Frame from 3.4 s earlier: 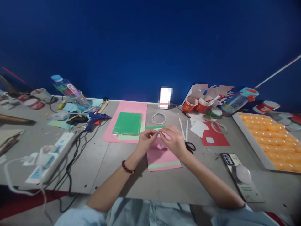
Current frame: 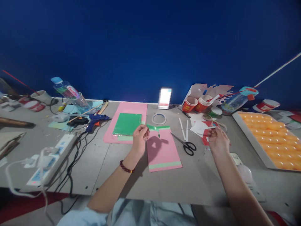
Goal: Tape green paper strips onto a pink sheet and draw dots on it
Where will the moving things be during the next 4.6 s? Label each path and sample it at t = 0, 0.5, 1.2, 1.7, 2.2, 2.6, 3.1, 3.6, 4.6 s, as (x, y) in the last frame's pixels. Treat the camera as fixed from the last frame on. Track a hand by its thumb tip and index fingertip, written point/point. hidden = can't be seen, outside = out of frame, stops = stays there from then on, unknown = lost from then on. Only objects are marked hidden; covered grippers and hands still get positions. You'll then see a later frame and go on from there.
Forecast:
dark green paper strip: (156, 130) (158, 134) (163, 150) (163, 150) (162, 146) (170, 145) (170, 141) (169, 145) (165, 166)
left hand: (138, 130)/(137, 133) (145, 135)/(143, 135) (151, 144)/(149, 146) (150, 144)/(149, 145) (151, 143)/(155, 136) (153, 142)/(152, 137) (149, 138)/(148, 134) (147, 142)/(149, 141) (140, 172)/(142, 170)
right hand: (207, 127)/(209, 130) (176, 136)/(172, 134) (160, 156)/(158, 153) (160, 160)/(159, 158) (157, 156)/(158, 155) (161, 149)/(160, 151) (168, 147)/(168, 145) (174, 149)/(175, 148) (170, 164)/(169, 160)

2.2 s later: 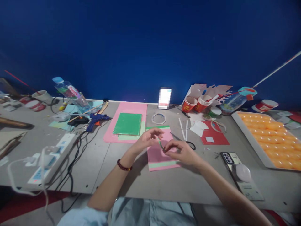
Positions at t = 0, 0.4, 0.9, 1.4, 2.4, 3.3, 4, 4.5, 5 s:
dark green paper strip: (162, 146) (169, 145) (169, 140) (169, 144) (164, 165) stops
left hand: (151, 142)/(155, 135) (153, 141)/(152, 136) (148, 137)/(148, 134) (147, 142)/(148, 140) (140, 171)/(142, 169) (139, 173)/(141, 170) (138, 173)/(142, 175) (140, 172)/(143, 167) (138, 170)/(141, 163)
right hand: (157, 156)/(157, 154) (161, 148)/(160, 150) (167, 147)/(168, 144) (174, 149)/(174, 148) (169, 163)/(169, 159) (170, 165)/(167, 162) stops

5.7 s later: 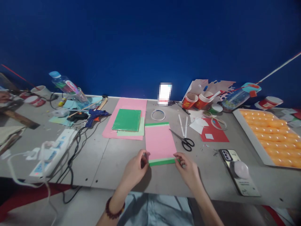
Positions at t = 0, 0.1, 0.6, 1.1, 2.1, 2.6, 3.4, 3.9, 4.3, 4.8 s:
dark green paper strip: (162, 162) (162, 162) (163, 162) (163, 162) (163, 162) (163, 162) (165, 173) (159, 178) (162, 167) (163, 162)
left hand: (137, 167)/(140, 158) (137, 167)/(140, 158) (137, 168)/(140, 159) (137, 168)/(140, 159) (136, 171)/(142, 159) (139, 170)/(143, 163) (139, 170)/(143, 166) (138, 173)/(139, 172) (138, 172)/(138, 171) (139, 163)/(141, 162)
right hand: (169, 162)/(165, 159) (169, 162)/(166, 159) (169, 162)/(165, 159) (170, 163)/(166, 160) (170, 163)/(166, 160) (170, 163)/(166, 160) (173, 179)/(169, 177) (170, 175)/(167, 173) (170, 166)/(169, 163) (169, 163)/(168, 159)

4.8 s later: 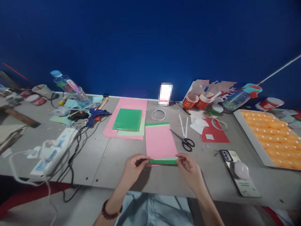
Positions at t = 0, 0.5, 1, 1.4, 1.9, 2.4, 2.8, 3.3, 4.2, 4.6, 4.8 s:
dark green paper strip: (163, 162) (166, 155) (165, 149) (164, 137) (165, 148) (166, 150) (167, 150) stops
pink sheet with green borders: (161, 143) (160, 141) (162, 136) (161, 131) (163, 135) stops
left hand: (139, 163)/(141, 162) (144, 161)/(151, 161) (149, 154)/(154, 148) (146, 139)/(148, 133) (144, 148)/(145, 146) (144, 153)/(146, 143) (146, 152)/(147, 146) (143, 154)/(147, 147) (145, 154)/(151, 146) (145, 155)/(151, 145) (146, 157)/(151, 146)
right hand: (169, 163)/(168, 159) (169, 159)/(166, 157) (164, 154)/(163, 153) (166, 142)/(165, 141) (167, 148)/(167, 146) (170, 148)/(170, 145) (171, 149)/(169, 145) stops

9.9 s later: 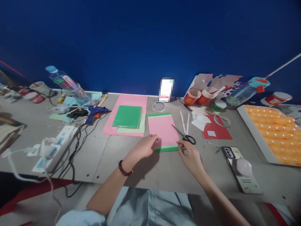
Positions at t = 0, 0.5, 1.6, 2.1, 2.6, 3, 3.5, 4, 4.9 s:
left hand: (141, 151)/(150, 145) (140, 149)/(144, 142) (145, 163)/(149, 155) (145, 163)/(150, 156) (143, 164)/(150, 155) (147, 165)/(151, 153) (149, 166)/(153, 154) (153, 166)/(155, 152) (157, 166)/(160, 151)

